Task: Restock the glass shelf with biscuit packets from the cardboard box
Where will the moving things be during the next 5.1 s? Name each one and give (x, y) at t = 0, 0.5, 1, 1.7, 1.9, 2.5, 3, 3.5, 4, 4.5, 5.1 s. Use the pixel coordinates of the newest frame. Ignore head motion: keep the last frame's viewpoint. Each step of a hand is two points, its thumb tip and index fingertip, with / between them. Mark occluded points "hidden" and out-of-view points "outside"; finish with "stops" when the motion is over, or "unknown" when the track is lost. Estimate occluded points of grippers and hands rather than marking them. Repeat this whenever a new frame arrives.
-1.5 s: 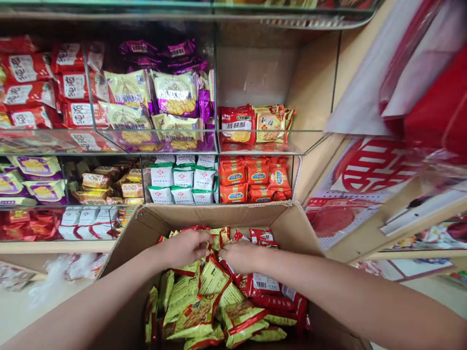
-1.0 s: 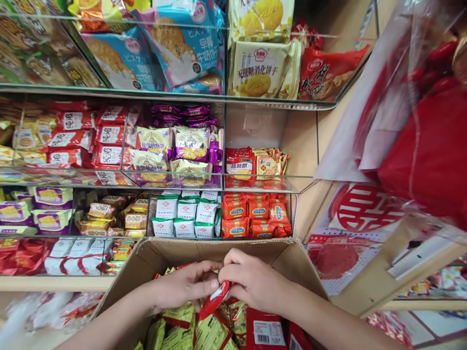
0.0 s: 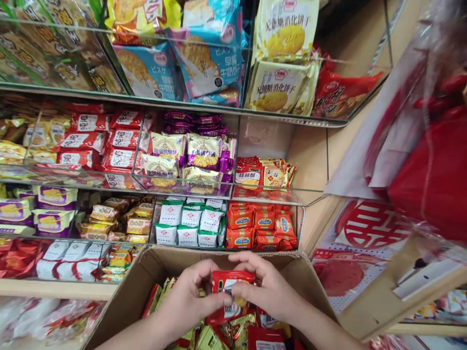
red walnut biscuit packet: (231, 293) (282, 154) (250, 176) (254, 183) (252, 184) (252, 184) (252, 184) (252, 184) hidden hidden hidden
red walnut biscuit packet: (270, 319) (270, 319) (270, 319) (270, 319) (270, 319) (267, 319) (233, 287) (274, 162) (249, 179) (248, 177) (250, 188)
left hand: (230, 295)/(222, 281) (223, 277)/(224, 261) (223, 286)/(227, 279) (221, 312)/(230, 312) unknown
right hand: (233, 293)/(229, 269) (290, 159)/(297, 150) (257, 184)/(260, 175) (253, 181)/(264, 167) (266, 166)/(266, 165) (283, 335)/(270, 326) (229, 286)/(227, 275) (282, 171)/(279, 154) (251, 192)/(248, 167) (249, 193)/(250, 167) (269, 197)/(276, 197)

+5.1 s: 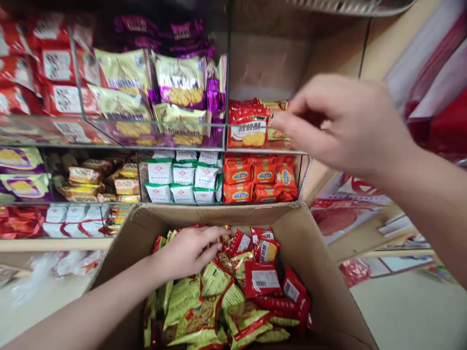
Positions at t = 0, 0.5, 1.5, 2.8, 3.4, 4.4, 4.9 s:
red walnut biscuit packet: (294, 289) (277, 276) (235, 246) (259, 133) (250, 128) (247, 137) (247, 137)
red walnut biscuit packet: (267, 252) (267, 252) (267, 252) (267, 252) (267, 252) (267, 252) (270, 264)
left hand: (218, 247)/(231, 235) (221, 249)/(232, 239) (227, 237)/(235, 222) (225, 255)/(231, 237) (227, 262)/(234, 249) (222, 265)/(230, 260) (218, 264)/(225, 259)

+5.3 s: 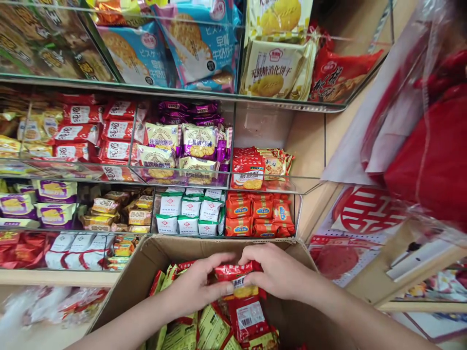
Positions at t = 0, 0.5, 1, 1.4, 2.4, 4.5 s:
red walnut biscuit packet: (238, 280) (264, 156) (248, 171) stops
yellow biscuit packet: hidden hidden hidden hidden (244, 282) (280, 166)
left hand: (232, 290)/(235, 260) (216, 251)/(217, 244) (218, 266)/(224, 263) (206, 278)/(214, 273) (238, 279)/(236, 271) (190, 279)/(198, 273)
right hand: (250, 278)/(244, 270) (271, 158)/(270, 147) (255, 164)/(247, 161) (273, 143)/(268, 148) (247, 245)/(248, 261) (274, 163)/(278, 153)

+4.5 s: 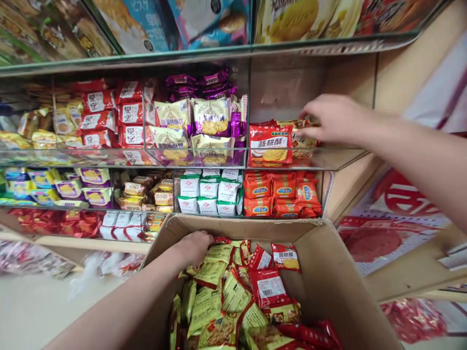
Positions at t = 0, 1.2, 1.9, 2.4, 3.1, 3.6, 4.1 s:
yellow biscuit packet: hidden (255, 252) (348, 101) (300, 135) (304, 139) stops
red walnut biscuit packet: (221, 240) hidden hidden hidden (217, 243) (226, 243) (257, 245)
left hand: (212, 252)/(218, 248) (253, 241)/(253, 241) (243, 238)/(248, 242) (246, 255)/(247, 263) (212, 246)/(211, 246) (223, 245)/(221, 242) (245, 247)/(254, 238)
right hand: (297, 134)/(301, 121) (257, 221)/(262, 238) (346, 115)/(365, 91) (300, 147)/(304, 128) (291, 146)/(295, 123) (296, 134)/(302, 126) (260, 246)/(253, 209)

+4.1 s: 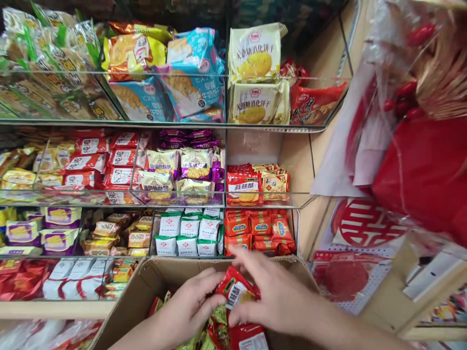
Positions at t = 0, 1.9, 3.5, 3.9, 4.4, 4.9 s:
red walnut biscuit packet: (237, 293) (240, 159) stops
red walnut biscuit packet: hidden hidden (228, 292) (230, 273) (230, 258) (245, 157)
right hand: (238, 293)/(232, 252) (242, 159)/(248, 152) (239, 297)/(236, 293) (242, 285)/(243, 252) (241, 272)/(235, 254) (256, 158)/(248, 152)

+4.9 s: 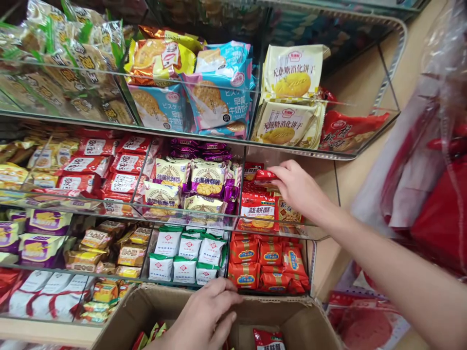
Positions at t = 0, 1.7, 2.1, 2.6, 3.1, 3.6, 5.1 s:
red walnut biscuit packet: (266, 177) (256, 176) (256, 176) (256, 176) (256, 176) (256, 176) hidden
red walnut biscuit packet: hidden outside outside (258, 325) (258, 325) (299, 224) (252, 174)
left hand: (229, 313)/(246, 305) (236, 310)/(246, 310) (235, 316)/(246, 317) (243, 321)/(244, 277) (238, 324)/(246, 294) (220, 281)/(226, 272) (221, 294)/(232, 298)
right hand: (276, 179)/(267, 170) outside outside outside/(245, 309) (258, 311)/(248, 303) (314, 229)/(309, 216) (256, 177)/(247, 166)

